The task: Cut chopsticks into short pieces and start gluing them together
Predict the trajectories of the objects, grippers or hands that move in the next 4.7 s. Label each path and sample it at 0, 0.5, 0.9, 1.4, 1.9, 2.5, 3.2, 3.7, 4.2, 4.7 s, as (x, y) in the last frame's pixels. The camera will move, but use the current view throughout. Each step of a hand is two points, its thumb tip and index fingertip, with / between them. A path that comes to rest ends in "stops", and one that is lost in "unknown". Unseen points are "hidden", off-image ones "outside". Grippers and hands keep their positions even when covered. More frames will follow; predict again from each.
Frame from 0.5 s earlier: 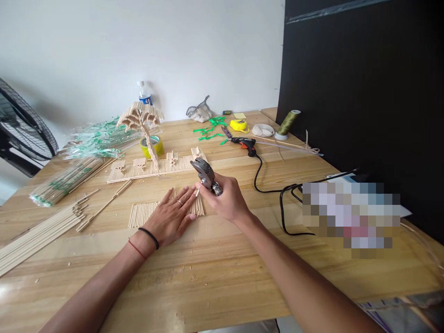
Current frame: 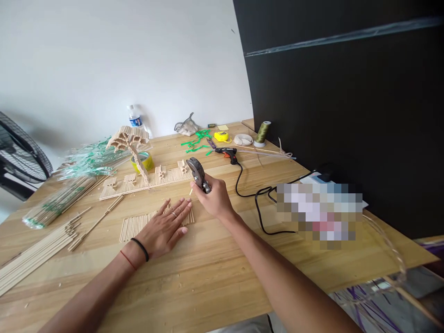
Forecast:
grey ratchet cutter: (198, 176) (208, 169) (215, 164) (207, 168) (193, 192) (195, 195) (194, 195) (193, 195) (190, 199) (185, 204)
wooden chopstick: (191, 192) (198, 185) (204, 181) (199, 185) hidden hidden hidden hidden hidden hidden
row of short chopstick pieces: (157, 221) (164, 221) (164, 221) (162, 222) (167, 217) (161, 220) (162, 222) (160, 223) stops
left hand: (186, 228)/(193, 205) (192, 232)/(200, 207) (203, 232)/(214, 210) (200, 236)/(207, 215) (168, 224)/(175, 207) (166, 231)/(168, 203) (167, 229)/(170, 208) (171, 229)/(173, 209) (173, 229)/(175, 209) (177, 233)/(181, 209)
right hand: (193, 182)/(199, 190) (201, 176)/(206, 185) (209, 172)/(211, 180) (202, 176)/(204, 183) (195, 209)/(207, 209) (197, 209)/(207, 212) (192, 207)/(188, 201) (191, 208)/(188, 205) (190, 210)/(189, 208) (188, 210)/(188, 214)

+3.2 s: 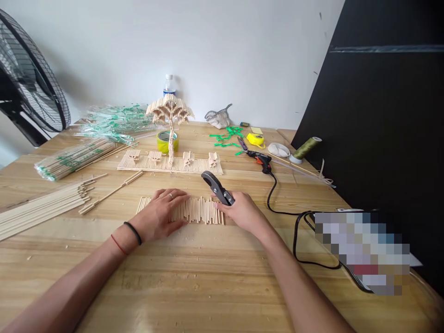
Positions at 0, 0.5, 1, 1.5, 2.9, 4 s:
grey ratchet cutter: (220, 191) (218, 191) (215, 194) (209, 197) (221, 189) (224, 190)
left hand: (185, 219)/(194, 198) (189, 220)/(196, 200) (192, 221)/(198, 201) (195, 226)/(204, 202) (190, 234)/(204, 230) (188, 219)/(197, 201)
right hand: (215, 203)/(210, 196) (214, 204)/(210, 199) (213, 206)/(210, 203) (210, 205)/(208, 209) (219, 199)/(218, 203) (221, 199)/(231, 211)

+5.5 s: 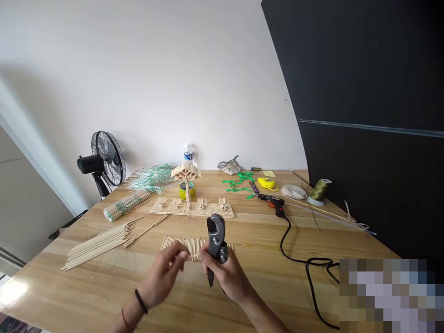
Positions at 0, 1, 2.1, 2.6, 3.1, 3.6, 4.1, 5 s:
grey ratchet cutter: (216, 240) (253, 220) (247, 226) (258, 219) (215, 250) (213, 250) (215, 243) (203, 263)
wooden measuring stick with end stops: (147, 230) (176, 237) (169, 242) (166, 235) (175, 246) (178, 244) (174, 244) (146, 228)
wooden chopstick: hidden (210, 233) (208, 237) (205, 218) (231, 237) (230, 235) (222, 226) (197, 241)
left hand: (185, 248)/(186, 260) (182, 235)/(187, 235) (186, 242)/(187, 246) (180, 232)/(179, 240) (189, 251)/(195, 254) (189, 251)/(196, 250) (189, 243)/(194, 245) (195, 244)/(200, 253)
right hand: (199, 249)/(202, 262) (236, 224)/(240, 230) (229, 228)/(238, 238) (239, 221)/(241, 219) (218, 249)/(207, 235) (219, 247)/(210, 236) (219, 246)/(220, 248) (214, 270)/(207, 262)

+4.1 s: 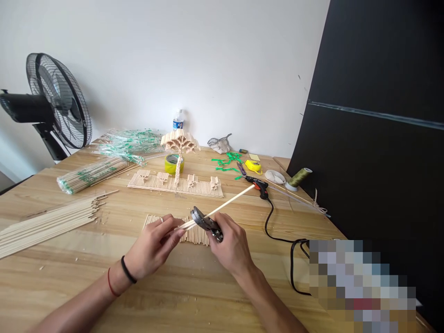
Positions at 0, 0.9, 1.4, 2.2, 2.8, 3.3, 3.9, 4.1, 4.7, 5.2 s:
grey ratchet cutter: (207, 225) (189, 243) (187, 245) (216, 223) (233, 214) (229, 216) stops
wooden measuring stick with end stops: (166, 236) (124, 214) stops
wooden chopstick: (219, 208) (186, 223) (189, 214) (199, 222) (215, 219) (211, 220) stops
left hand: (180, 228)/(185, 230) (189, 230)/(191, 238) (185, 228)/(182, 239) (192, 238)/(187, 255) (149, 211)/(156, 205) (141, 210)/(149, 209) (148, 210)/(152, 215) (151, 218)/(152, 216) (141, 238)/(157, 217) (144, 236)/(157, 215)
right hand: (211, 227)/(212, 231) (201, 250)/(194, 242) (196, 252)/(194, 249) (196, 234)/(193, 240) (213, 218)/(214, 223) (208, 221)/(213, 226) stops

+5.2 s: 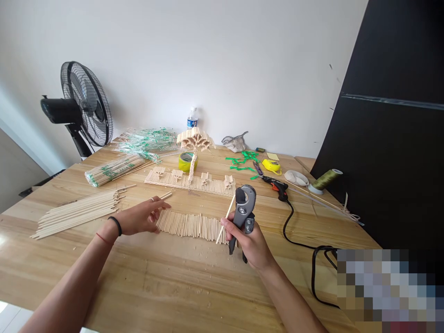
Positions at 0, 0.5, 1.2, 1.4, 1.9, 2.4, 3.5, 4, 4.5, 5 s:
grey ratchet cutter: (243, 214) (240, 211) (251, 214) (246, 216) (246, 220) (226, 226) (219, 222) (217, 225) (199, 239) (196, 237)
wooden measuring stick with end stops: (149, 203) (149, 206) (185, 221) (184, 223) (182, 223) (188, 223) (185, 229) (143, 206) stops
wooden chopstick: (225, 218) (222, 222) (217, 217) (213, 219) (212, 222) (226, 220) (220, 214) (210, 218) (191, 229) (185, 209)
left hand: (160, 228)/(172, 210) (159, 202)/(157, 204) (192, 223)/(192, 226) (194, 225)/(195, 228) (197, 222)/(197, 229) (194, 224)/(197, 229) (197, 227)/(195, 235) (165, 193)/(161, 198) (200, 222)/(199, 236) (189, 211)/(190, 222)
right hand: (222, 218)/(225, 225) (223, 216)/(227, 218) (226, 215)/(227, 216) (222, 217)/(222, 219) (218, 221)/(215, 212) (230, 224)/(222, 215) (224, 226)/(223, 229) (219, 229)/(222, 233) (213, 247)/(205, 240) (213, 245)/(207, 244)

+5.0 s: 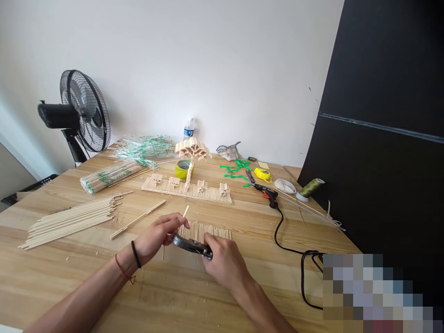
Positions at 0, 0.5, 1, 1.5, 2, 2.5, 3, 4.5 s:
grey ratchet cutter: (193, 245) (222, 233) (237, 225) (236, 226) (235, 226) (234, 226) (237, 223) (239, 230)
wooden measuring stick with end stops: (138, 219) (138, 219) (138, 219) (138, 219) (138, 219) (138, 219) (142, 218) (199, 234)
wooden chopstick: (183, 216) (203, 242) (210, 236) (208, 237) (210, 238) (211, 237) (211, 234) (209, 232)
left hand: (187, 218)/(187, 230) (201, 251)/(200, 262) (157, 211)/(162, 210) (155, 214)/(162, 215) (156, 216)/(163, 219) (155, 238)/(168, 220) (155, 210)/(154, 206) (198, 239)/(198, 245)
right hand: (209, 253)/(203, 251) (202, 239)/(201, 251) (216, 229)/(213, 233) (214, 229)/(211, 234) (214, 230)/(212, 235) (214, 230)/(212, 235) (216, 227)/(214, 234) (214, 233)/(220, 231)

